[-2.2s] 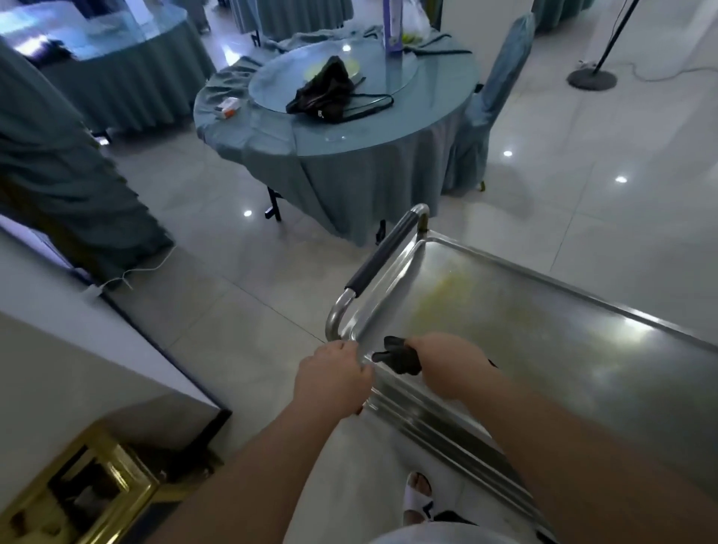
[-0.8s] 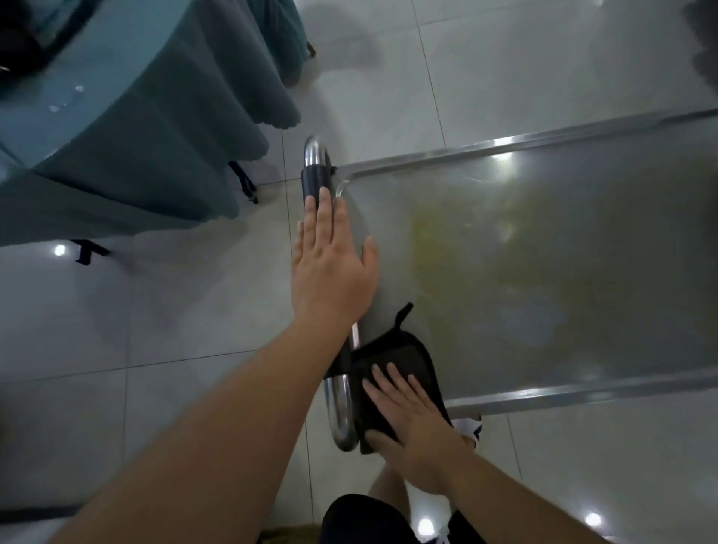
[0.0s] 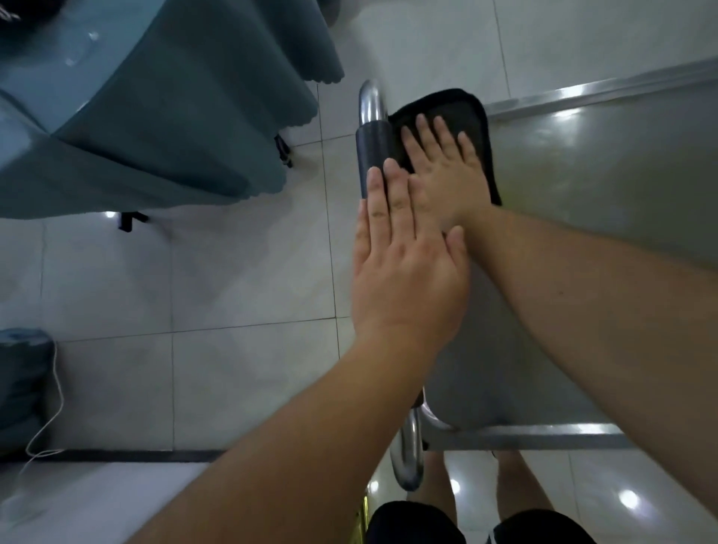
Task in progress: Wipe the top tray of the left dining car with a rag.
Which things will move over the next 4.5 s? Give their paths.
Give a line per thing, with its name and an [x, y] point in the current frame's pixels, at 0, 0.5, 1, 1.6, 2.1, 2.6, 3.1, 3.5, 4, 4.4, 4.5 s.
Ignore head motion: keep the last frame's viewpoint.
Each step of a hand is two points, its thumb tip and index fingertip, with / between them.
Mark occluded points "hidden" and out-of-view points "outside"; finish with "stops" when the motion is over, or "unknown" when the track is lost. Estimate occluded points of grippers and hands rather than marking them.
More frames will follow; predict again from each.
dark cleaning rag: [444, 146] [538, 381] [517, 186] [578, 285] [607, 233] [625, 169] outside [717, 115] outside [712, 368] [607, 374]
left hand: [447, 222]/[401, 169] [452, 225]/[409, 168] [450, 223]/[408, 168] [465, 223]/[433, 164] [460, 222]/[427, 165] [462, 222]/[425, 167] [463, 223]/[423, 173] [459, 223]/[420, 173] stops
right hand: [402, 170]/[411, 129] [497, 401]/[499, 348] [478, 202]/[490, 155] [537, 301]/[550, 249] [568, 248]/[581, 198] [588, 180]/[597, 135] [681, 359]/[691, 301] [672, 124]/[690, 79] outside [662, 374]/[690, 325] [565, 389]/[588, 335]

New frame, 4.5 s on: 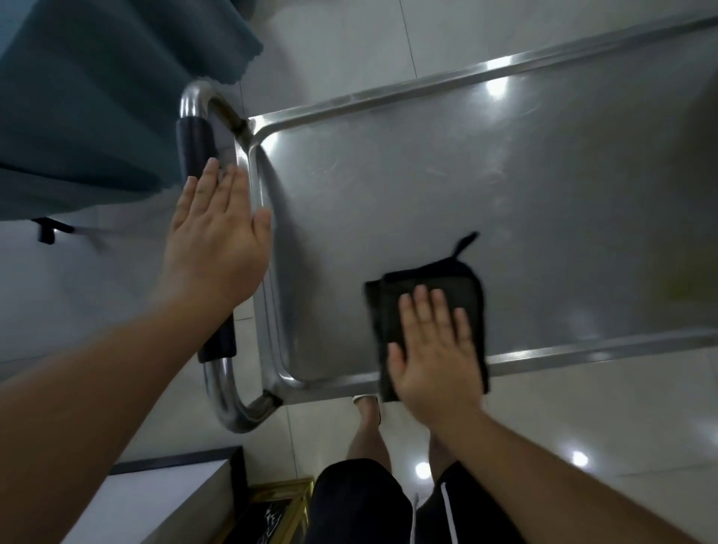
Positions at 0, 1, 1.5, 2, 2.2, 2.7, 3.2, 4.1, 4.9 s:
dark cleaning rag: [429, 328] [451, 240] [344, 258] [452, 169] [300, 213] [496, 112] [303, 146] [387, 116] [427, 280]
left hand: [260, 202]/[233, 164] [255, 200]/[233, 158] [249, 201]/[216, 155] [243, 200]/[214, 155] [244, 201]/[211, 156] [248, 202]/[217, 159] [245, 201]/[217, 158] [244, 197]/[216, 155] [250, 195]/[230, 154]
right hand: [398, 344]/[414, 296] [417, 236]/[453, 205] [321, 281]/[316, 238] [413, 167]/[446, 138] [266, 233]/[272, 192] [462, 123]/[484, 87] [266, 155]/[284, 117] [345, 120]/[367, 82] [398, 306]/[397, 261]

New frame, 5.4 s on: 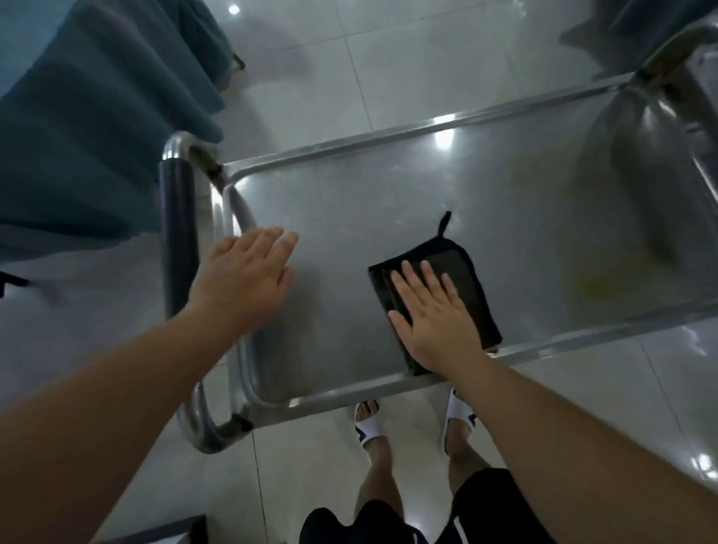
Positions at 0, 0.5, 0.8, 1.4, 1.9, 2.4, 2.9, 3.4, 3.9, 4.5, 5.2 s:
dark cleaning rag: [435, 303] [536, 278] [625, 256] [654, 251] [513, 208] [598, 172] [506, 143] [504, 138] [584, 110] [689, 185] [657, 204]
left hand: [291, 265]/[287, 232] [427, 254]/[412, 224] [432, 227]/[405, 203] [425, 230]/[396, 208] [423, 231]/[396, 207] [426, 233]/[397, 208] [425, 238]/[396, 210] stops
right hand: [394, 309]/[398, 270] [504, 288]/[495, 255] [592, 263]/[580, 234] [608, 241]/[628, 216] [490, 233]/[475, 199] [558, 160]/[585, 141] [483, 168]/[466, 139] [469, 140]/[485, 108] [548, 119]/[552, 84] [650, 189]/[663, 156] [615, 219]/[617, 184]

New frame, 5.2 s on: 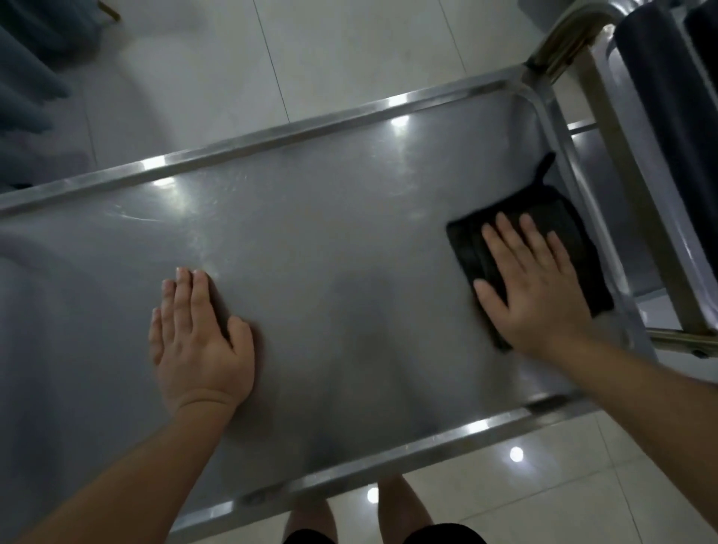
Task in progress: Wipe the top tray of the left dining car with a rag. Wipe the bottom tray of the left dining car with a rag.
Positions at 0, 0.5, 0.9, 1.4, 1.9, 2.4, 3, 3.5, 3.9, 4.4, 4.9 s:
dark cleaning rag: [530, 264] [472, 131] [522, 351] [443, 272] [370, 176] [376, 362] [273, 198] [300, 428] [227, 256] [230, 366] [231, 517]
left hand: [229, 319]/[190, 274] [229, 318]/[191, 273] [227, 318]/[191, 275] [228, 317]/[188, 274] [231, 316]/[191, 273] [233, 314]/[190, 273] [224, 314]/[188, 269] [100, 359]/[90, 314] [113, 380]/[91, 332] [116, 378]/[95, 327] [110, 382]/[92, 327]
right hand: [480, 281]/[489, 229] [424, 144]/[439, 97] [473, 370]/[485, 315] [395, 300]/[400, 244] [321, 195]/[335, 145] [329, 401]/[331, 341] [223, 220]/[234, 169] [256, 473]/[253, 412] [172, 282]/[181, 228] [201, 398]/[198, 340] outside/[192, 529]

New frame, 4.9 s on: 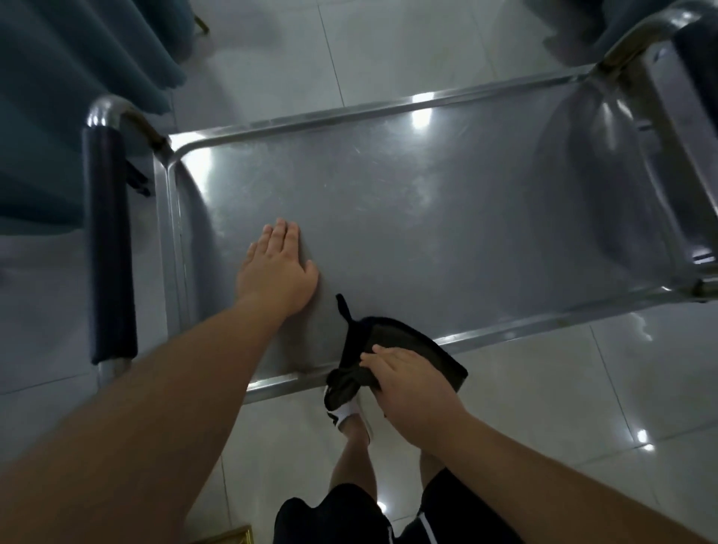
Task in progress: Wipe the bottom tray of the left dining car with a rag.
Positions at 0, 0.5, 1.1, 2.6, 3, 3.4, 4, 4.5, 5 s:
dark cleaning rag: [393, 359] [451, 413] [456, 491] [282, 335] [288, 349] [291, 311] [266, 285] [284, 335] [266, 334]
left hand: [306, 259]/[288, 223] [342, 376]/[323, 365] outside/[318, 509] [239, 373]/[242, 381] [235, 375]/[238, 381] [235, 376]/[235, 384] stops
right hand: [371, 393]/[362, 367] [436, 407]/[432, 388] [452, 495]/[440, 470] [267, 336]/[273, 326] [268, 366]/[256, 348] [264, 318]/[261, 297] [242, 293]/[237, 275] [265, 349]/[249, 338] [238, 346]/[228, 325]

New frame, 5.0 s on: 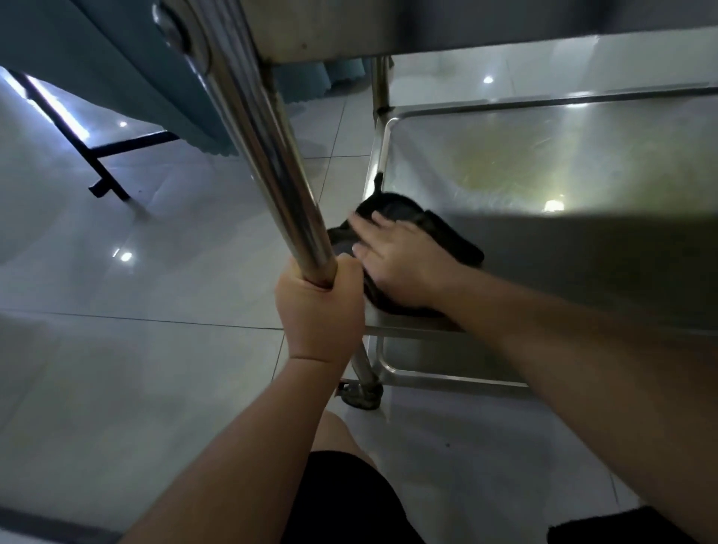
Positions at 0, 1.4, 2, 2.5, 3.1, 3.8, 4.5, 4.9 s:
dark cleaning rag: [404, 247] [636, 304] outside outside outside outside outside outside
left hand: [343, 265]/[332, 289] [344, 258]/[305, 253] [675, 431]/[659, 425] outside outside outside outside [471, 263]/[434, 240]
right hand: [355, 243]/[346, 215] [573, 330]/[546, 296] outside outside outside outside outside outside

